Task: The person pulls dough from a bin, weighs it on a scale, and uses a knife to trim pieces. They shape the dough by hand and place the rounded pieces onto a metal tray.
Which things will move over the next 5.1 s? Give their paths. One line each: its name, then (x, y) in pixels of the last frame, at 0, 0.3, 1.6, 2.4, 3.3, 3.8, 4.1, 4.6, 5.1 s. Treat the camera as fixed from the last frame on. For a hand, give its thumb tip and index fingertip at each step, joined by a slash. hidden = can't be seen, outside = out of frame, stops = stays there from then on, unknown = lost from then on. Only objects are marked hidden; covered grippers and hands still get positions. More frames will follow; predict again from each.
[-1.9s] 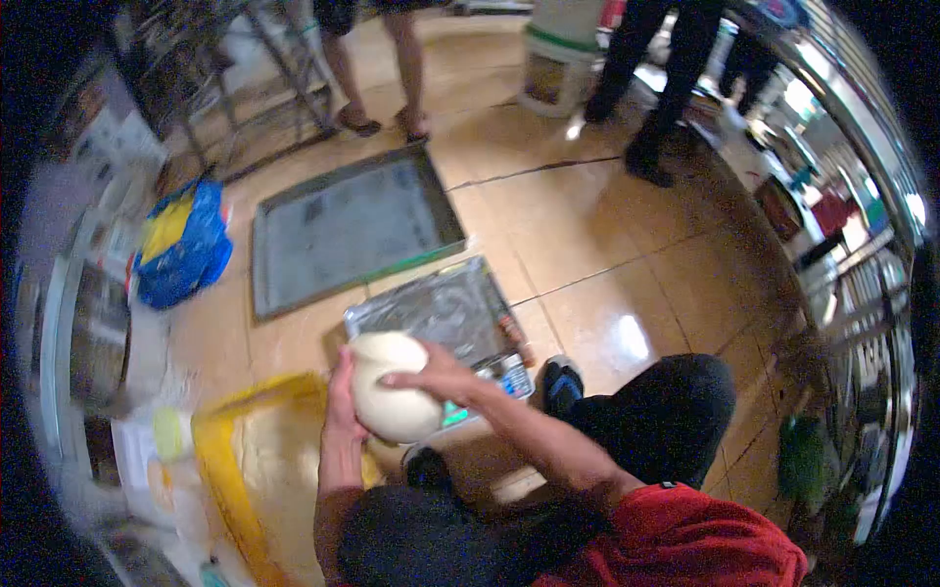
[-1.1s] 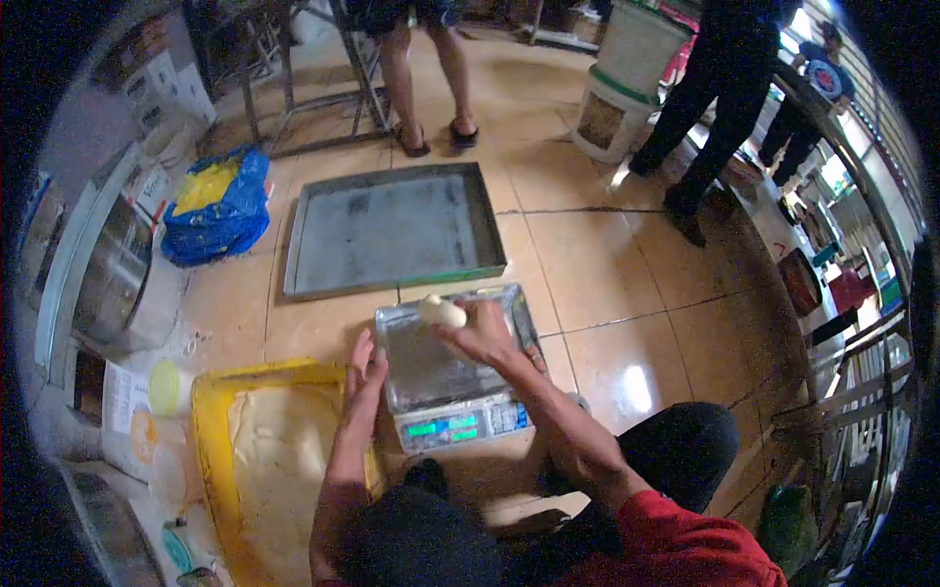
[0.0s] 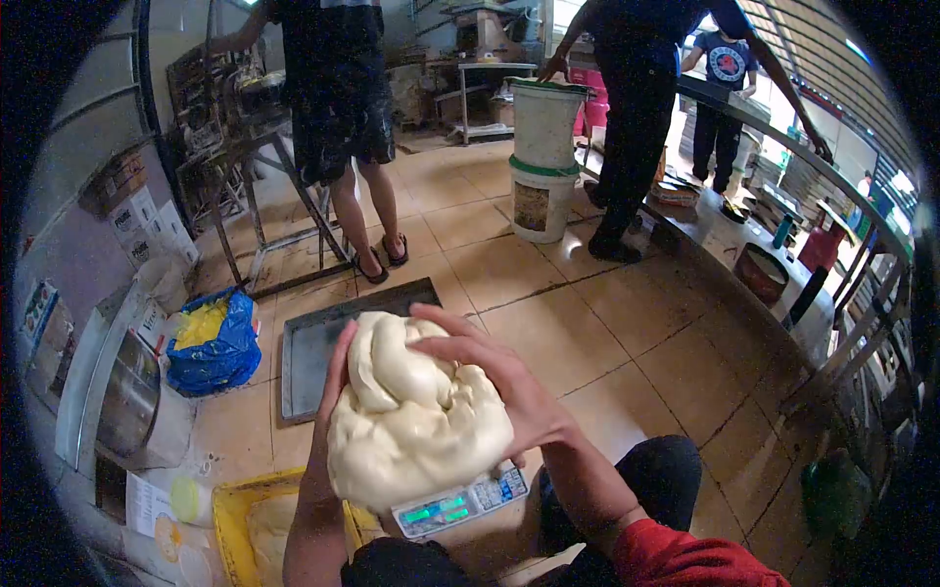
ball of white dough: (411, 414) (399, 428) (412, 426) (435, 444) (398, 291) (383, 320) stops
knife with wooden handle: (502, 430) (502, 430) (502, 430) (502, 430) (502, 430) (502, 430) (501, 429) (449, 426) (289, 468)
left hand: (322, 350)/(376, 323) (367, 453)/(377, 358) (460, 506)/(445, 467) (395, 446)/(399, 449) (387, 456)/(399, 457) (378, 444)/(399, 448) (236, 511)/(223, 508) (320, 564)/(274, 548) (315, 532)/(294, 515)
right hand: (449, 463)/(417, 346) (425, 464)/(417, 406) (452, 330)/(455, 336) (424, 405)/(438, 410) (395, 278)/(400, 278) (433, 327)/(434, 323) (488, 427)/(498, 412) (456, 432)/(460, 424) (318, 472)/(302, 460)

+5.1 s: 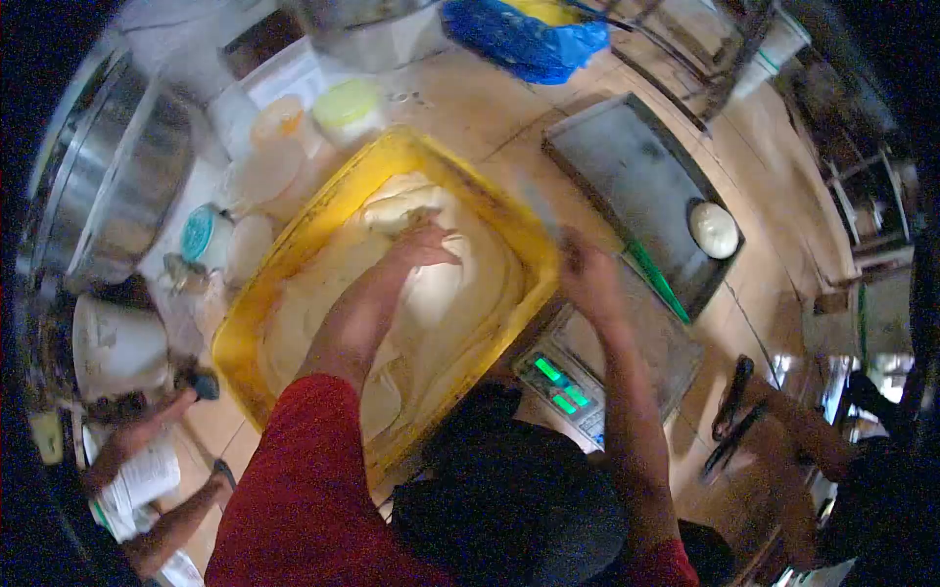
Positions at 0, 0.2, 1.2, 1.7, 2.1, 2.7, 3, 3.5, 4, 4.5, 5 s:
ball of white dough: hidden hidden hidden hidden hidden (431, 301) (376, 286) (203, 204) outside (721, 304) (675, 369)
knife with wooden handle: (551, 225) (550, 203) (703, 257) (721, 290) (644, 251) (487, 254) (460, 269) (401, 312) (449, 371) (771, 397) (749, 376)
left hand: (451, 270)/(448, 232) (451, 268)/(447, 234) (454, 271)/(436, 238) (460, 295)/(445, 251) (472, 275)/(468, 214) (412, 278)/(431, 278) (328, 269)/(350, 249) (73, 219)/(85, 172) unknown
right hand: (565, 261)/(565, 230) (562, 241)/(571, 222) (693, 268)/(692, 274) (712, 304)/(721, 301) (652, 282)/(655, 264) (515, 267)/(512, 259) (480, 284)/(468, 273) (403, 330)/(399, 317) (489, 390)/(473, 373) (752, 397)/(748, 379) (727, 386)/(732, 368)

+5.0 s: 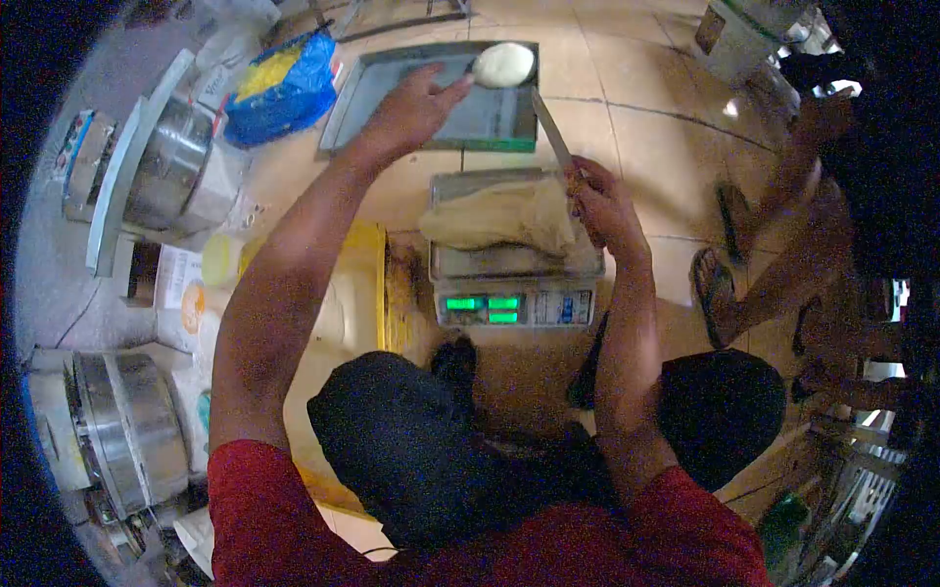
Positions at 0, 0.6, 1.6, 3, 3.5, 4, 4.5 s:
ball of white dough: (502, 217) (488, 221) (509, 207) (524, 221) stops
knife with wooden handle: (561, 154) (498, 195) (463, 216) (545, 172) (333, 242) (329, 339) (538, 168)
left hand: (470, 82)/(438, 71) (450, 223)/(430, 197) (448, 214)/(447, 197) (434, 201)/(421, 186) (353, 310)/(347, 310) (290, 288)/(288, 291) (511, 219)/(475, 177)
right hand: (570, 181)/(570, 162) (530, 230)/(527, 211) (486, 229)/(484, 215) (560, 205)/(563, 180) (373, 267)/(364, 245) (370, 331)/(373, 334) (551, 200)/(548, 185)

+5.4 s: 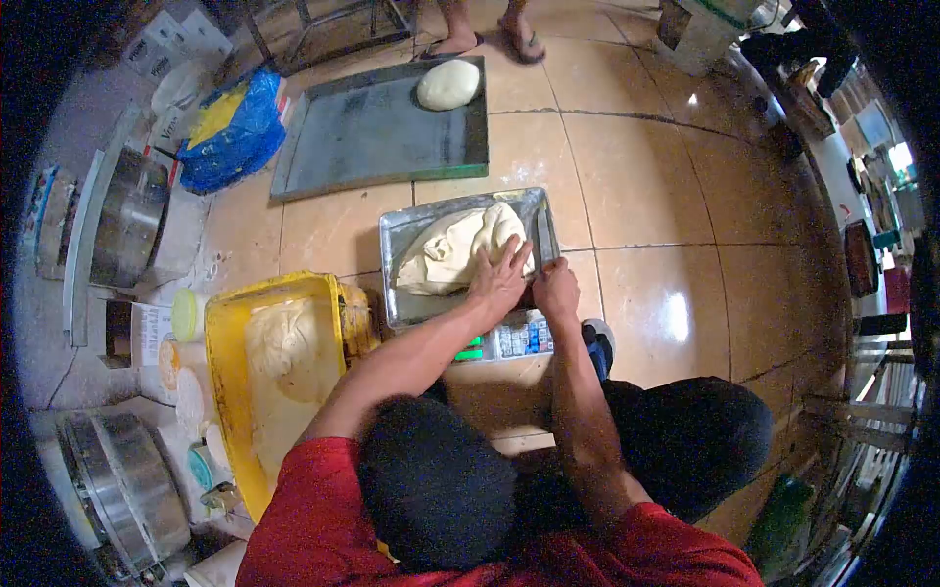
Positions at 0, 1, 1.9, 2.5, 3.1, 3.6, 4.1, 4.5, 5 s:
ball of white dough: (461, 247) (436, 242) (409, 180) (376, 279) (316, 256) (247, 349) (248, 366) (247, 351) (252, 308)
knife with wooden handle: (545, 247) (547, 274) stops
left hand: (509, 284)/(515, 278) (401, 222)/(403, 222) (276, 108)/(328, 107) (270, 284)/(327, 259) (188, 294)/(242, 244) (186, 397)/(194, 368) (197, 400)/(202, 372) (193, 361)/(201, 336) (193, 325)/(205, 301)
right hand: (542, 274)/(552, 268) (465, 282)/(457, 264) (474, 190)/(405, 177) (326, 259)/(352, 209) (159, 274)/(176, 266) (332, 392)/(337, 372) (357, 367)/(356, 358) (443, 288)/(465, 263) (423, 289)/(453, 265)

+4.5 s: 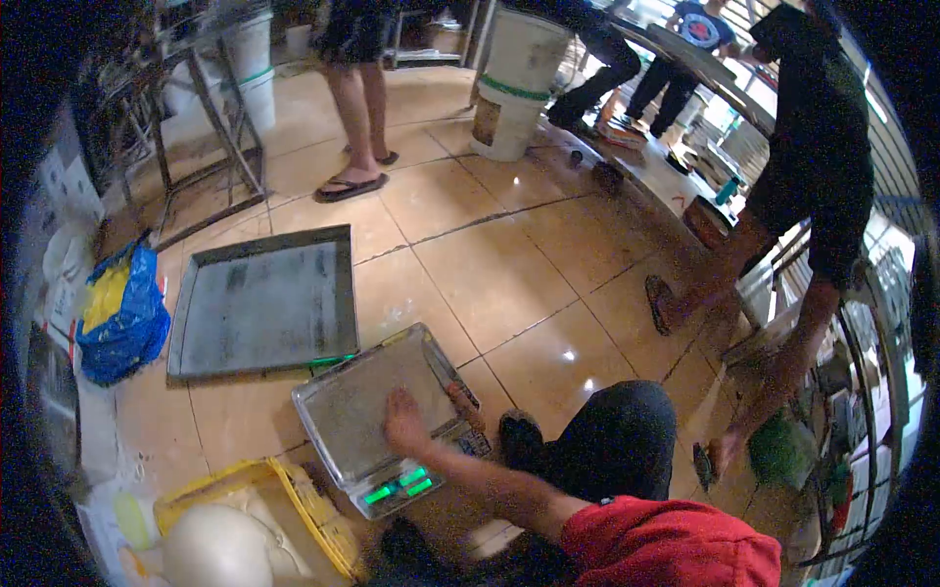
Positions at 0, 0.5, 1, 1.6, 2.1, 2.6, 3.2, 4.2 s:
ball of white dough: (217, 549) (210, 505) (226, 469) (307, 478) (273, 466) (337, 430) (342, 469) (399, 525)
left hand: (178, 567)/(173, 540) (169, 530)/(168, 504) (143, 497)/(145, 457) (174, 490)/(196, 422) (199, 481)/(228, 428) (218, 443)/(237, 384) (224, 504)/(279, 440) unknown
right hand: (372, 439)/(381, 411) (358, 446)/(374, 417) (346, 427)/(354, 410) (201, 553)/(188, 424) (306, 447)/(269, 464) (363, 410)/(316, 397) (339, 451)/(315, 442) outside/(887, 328)

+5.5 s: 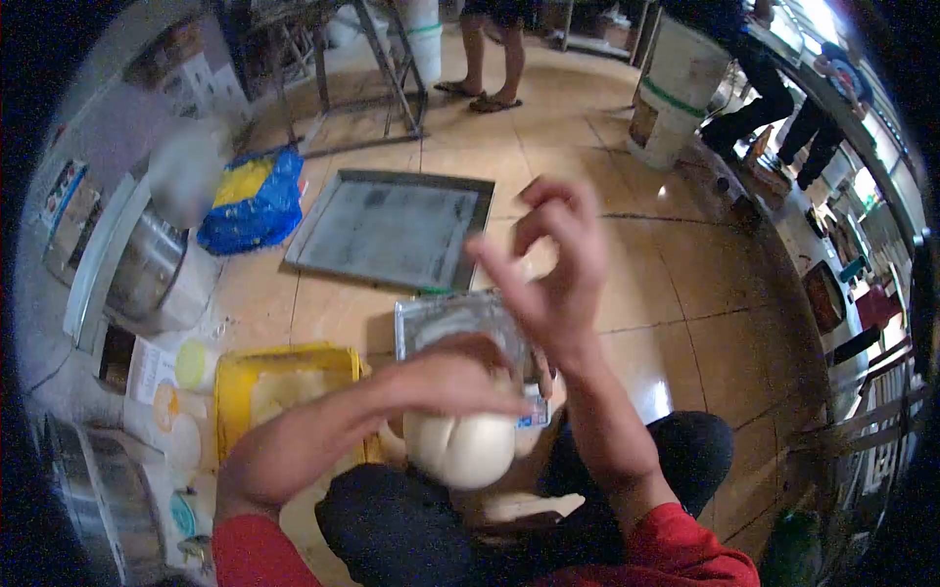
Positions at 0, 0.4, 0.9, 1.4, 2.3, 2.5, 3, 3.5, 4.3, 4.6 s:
ball of white dough: (460, 440) (460, 328) (463, 335) (466, 349) (457, 203) stops
knife with wooden handle: (542, 367) (542, 367) (542, 367) (542, 367) (542, 367) (542, 367) (530, 333) (519, 321) (485, 320) (482, 319)
left hand: (529, 409)/(508, 372) (464, 407)/(445, 383) (422, 342)/(421, 341) (410, 332)/(432, 332) (423, 345)/(438, 349) (433, 348)/(436, 343) (453, 271)/(454, 275) (516, 352)/(519, 316) (468, 354)/(470, 323) (472, 353)/(476, 324)
right hand: (478, 247)/(526, 252) (536, 202)/(543, 218) (447, 312)/(456, 295) (446, 335)/(457, 322) (475, 230)/(476, 221) (518, 261)/(516, 258) (529, 351)/(535, 344) (518, 343)/(521, 336) (494, 350)/(496, 337) (490, 346)/(491, 336)

